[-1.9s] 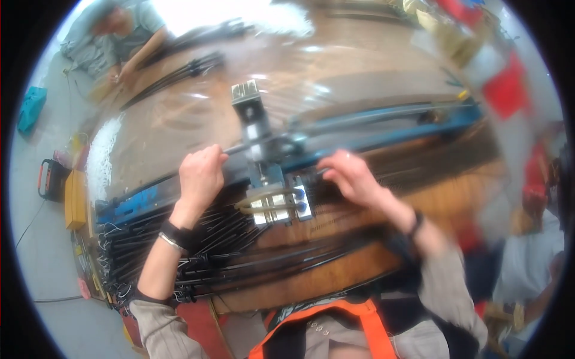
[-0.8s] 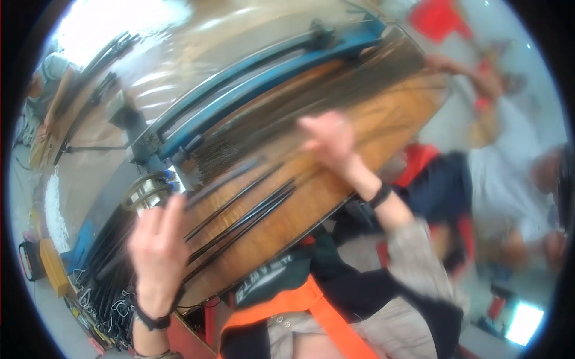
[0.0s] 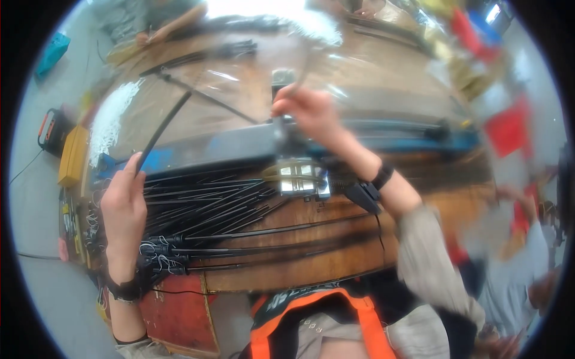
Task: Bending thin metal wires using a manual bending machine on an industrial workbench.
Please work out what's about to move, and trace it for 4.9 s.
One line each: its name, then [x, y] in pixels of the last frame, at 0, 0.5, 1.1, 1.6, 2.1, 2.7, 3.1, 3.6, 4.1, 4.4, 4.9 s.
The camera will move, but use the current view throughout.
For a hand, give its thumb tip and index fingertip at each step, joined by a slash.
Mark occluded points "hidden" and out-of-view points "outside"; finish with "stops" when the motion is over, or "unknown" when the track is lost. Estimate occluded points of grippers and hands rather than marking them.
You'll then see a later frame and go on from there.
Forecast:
black rod with thin wire spring: [137, 166] [137, 161] [207, 136] [201, 132] [210, 138] [227, 133] [220, 126] [212, 109] [205, 94] stops
black rod with thin wire spring: hidden hidden hidden hidden hidden [273, 244] [273, 244] [263, 228] [352, 217] [302, 138] [136, 156]
left hand: [136, 175]/[136, 152] [141, 167]/[141, 148] [264, 131]/[256, 131] [264, 130]/[258, 129] [261, 131]/[256, 131] [254, 129]/[251, 132] [252, 123]/[250, 124] [310, 235]/[319, 219] [337, 220]/[362, 209] [271, 142]/[297, 124] [131, 167]/[132, 142]
right hand: [276, 104]/[277, 100] [330, 117]/[330, 117] [414, 127]/[415, 127] [415, 128]/[415, 127] [409, 133]/[408, 125] [349, 169]/[348, 157] [348, 171]/[345, 165] [362, 217]/[364, 212] [405, 217]/[411, 204] [418, 184]/[421, 178] [277, 115]/[276, 110]

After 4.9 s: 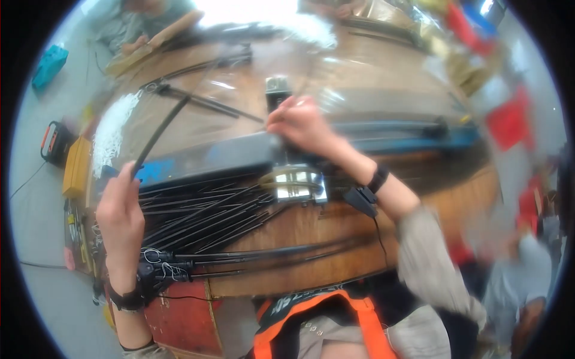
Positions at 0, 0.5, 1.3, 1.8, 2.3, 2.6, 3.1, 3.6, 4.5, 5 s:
black rod with thin wire spring: [135, 171] [145, 171] [193, 150] [223, 146] [212, 139] [194, 171] hidden hidden hidden hidden
black rod with thin wire spring: hidden hidden hidden hidden [260, 256] [260, 256] [231, 226] [256, 226] [321, 143] [315, 142]
left hand: [131, 180]/[131, 158] [160, 171]/[158, 161] [257, 137]/[247, 142] [250, 136]/[243, 141] [247, 129]/[243, 130] [213, 173]/[211, 169] [236, 218]/[240, 211] [276, 231]/[283, 225] [349, 158]/[367, 149] [333, 150]/[344, 146]
right hand: [270, 122]/[268, 117] [373, 120]/[370, 121] [407, 132]/[404, 123] [350, 176]/[349, 161] [347, 188]/[345, 176] [335, 220]/[330, 207] [325, 213]/[326, 207] [335, 225]/[334, 217] [417, 160]/[427, 149] [398, 157]/[409, 141]

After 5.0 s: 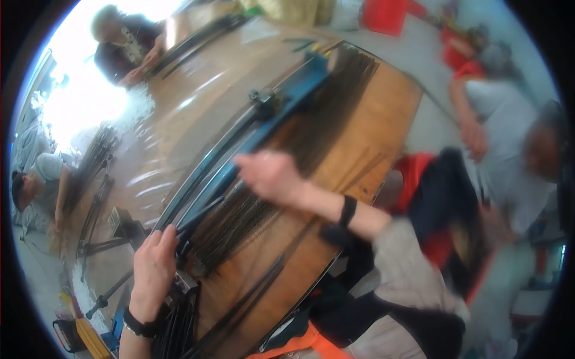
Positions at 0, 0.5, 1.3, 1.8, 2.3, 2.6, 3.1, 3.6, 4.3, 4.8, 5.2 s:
black rod with thin wire spring: [157, 250] [135, 282] [85, 314] [116, 340] [125, 307] [133, 280] [136, 282] [140, 273] hidden hidden [113, 252]
black rod with thin wire spring: hidden hidden hidden hidden hidden hidden [202, 337] [202, 337] [202, 337] [202, 337] [178, 311]
left hand: [171, 245]/[173, 236] [139, 285]/[137, 270] [90, 320]/[83, 312] [113, 347]/[107, 341] [123, 310]/[120, 306] [140, 262]/[138, 265] [142, 263]/[142, 267] [139, 264]/[139, 267] [138, 291]/[135, 285] [232, 308]/[226, 292] [180, 308]/[180, 289]
right hand: [240, 182]/[234, 160] [197, 225]/[192, 214] [200, 200]/[195, 193] [129, 261]/[128, 256] [220, 143]/[215, 146] [240, 126]/[240, 125] [220, 175]/[206, 170] [212, 240]/[199, 233] [286, 280]/[276, 279] [257, 244]/[248, 248] [242, 246]/[233, 233]

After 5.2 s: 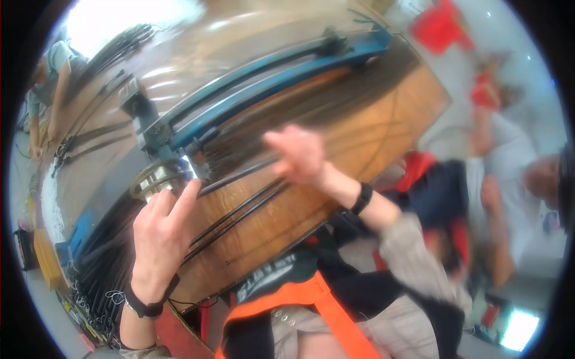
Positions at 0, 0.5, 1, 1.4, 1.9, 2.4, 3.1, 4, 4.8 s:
black rod with thin wire spring: [180, 202] [46, 239] [66, 247] [70, 235] [92, 198] [86, 196] [107, 177] hidden hidden
left hand: [170, 211]/[185, 181] [54, 243]/[46, 227] [72, 248]/[64, 236] [88, 224]/[84, 212] [133, 156]/[131, 161] [130, 158]/[127, 166] [126, 156]/[125, 163] [153, 239]/[147, 240] [185, 249]/[179, 249]
right hand: [273, 153]/[274, 132] [143, 127]/[139, 122] [126, 153]/[128, 149] [263, 62]/[259, 63] [301, 53]/[301, 52] [261, 86]/[250, 74] [228, 144]/[220, 136] [206, 225]/[197, 219] [195, 229]/[179, 223]

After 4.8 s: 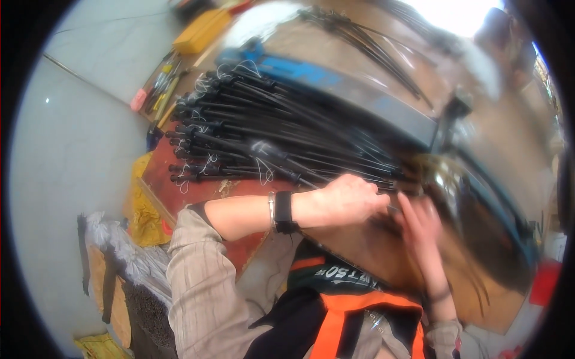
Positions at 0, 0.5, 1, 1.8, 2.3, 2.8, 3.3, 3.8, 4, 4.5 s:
black rod with thin wire spring: hidden [267, 145] [272, 139] [238, 143] [389, 129] [435, 156] [423, 158] [317, 41] [283, 62] [293, 85]
left hand: [380, 210]/[375, 203] [273, 115]/[268, 111] [189, 134]/[185, 133] [160, 133]/[152, 127] [346, 111]/[383, 108] [425, 158]/[451, 157] [410, 150]/[436, 149] [302, 47]/[312, 27] [265, 74]/[274, 55] [287, 90]/[294, 73]
right hand: [401, 212]/[402, 197] [391, 163]/[391, 156] [372, 144]/[372, 143] [371, 146]/[370, 143] [451, 191]/[465, 182] [467, 202]/[485, 190] [467, 199]/[478, 188] [458, 130]/[458, 125] [443, 119]/[444, 120] [438, 117]/[440, 118]

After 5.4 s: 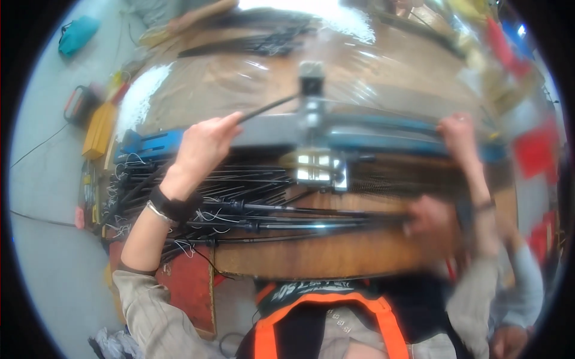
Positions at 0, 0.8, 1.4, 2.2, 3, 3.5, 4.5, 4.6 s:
black rod with thin wire spring: [216, 130] [226, 119] [231, 121] [256, 119] [261, 120] [267, 96] hidden hidden
black rod with thin wire spring: hidden hidden hidden [277, 212] [277, 212] [299, 221] [173, 93] [163, 116]
left hand: [232, 131]/[235, 119] [287, 115]/[282, 114] [291, 114]/[284, 112] [279, 117]/[277, 117] [280, 108]/[286, 107] [309, 238]/[320, 227] [161, 112]/[169, 86] [156, 127]/[161, 103]
right hand: [444, 129]/[443, 129] [452, 132]/[451, 131] [447, 131]/[446, 128] [381, 190]/[382, 180] [367, 166]/[368, 157] [355, 241]/[354, 233] [344, 113]/[344, 109] [315, 100]/[314, 98]

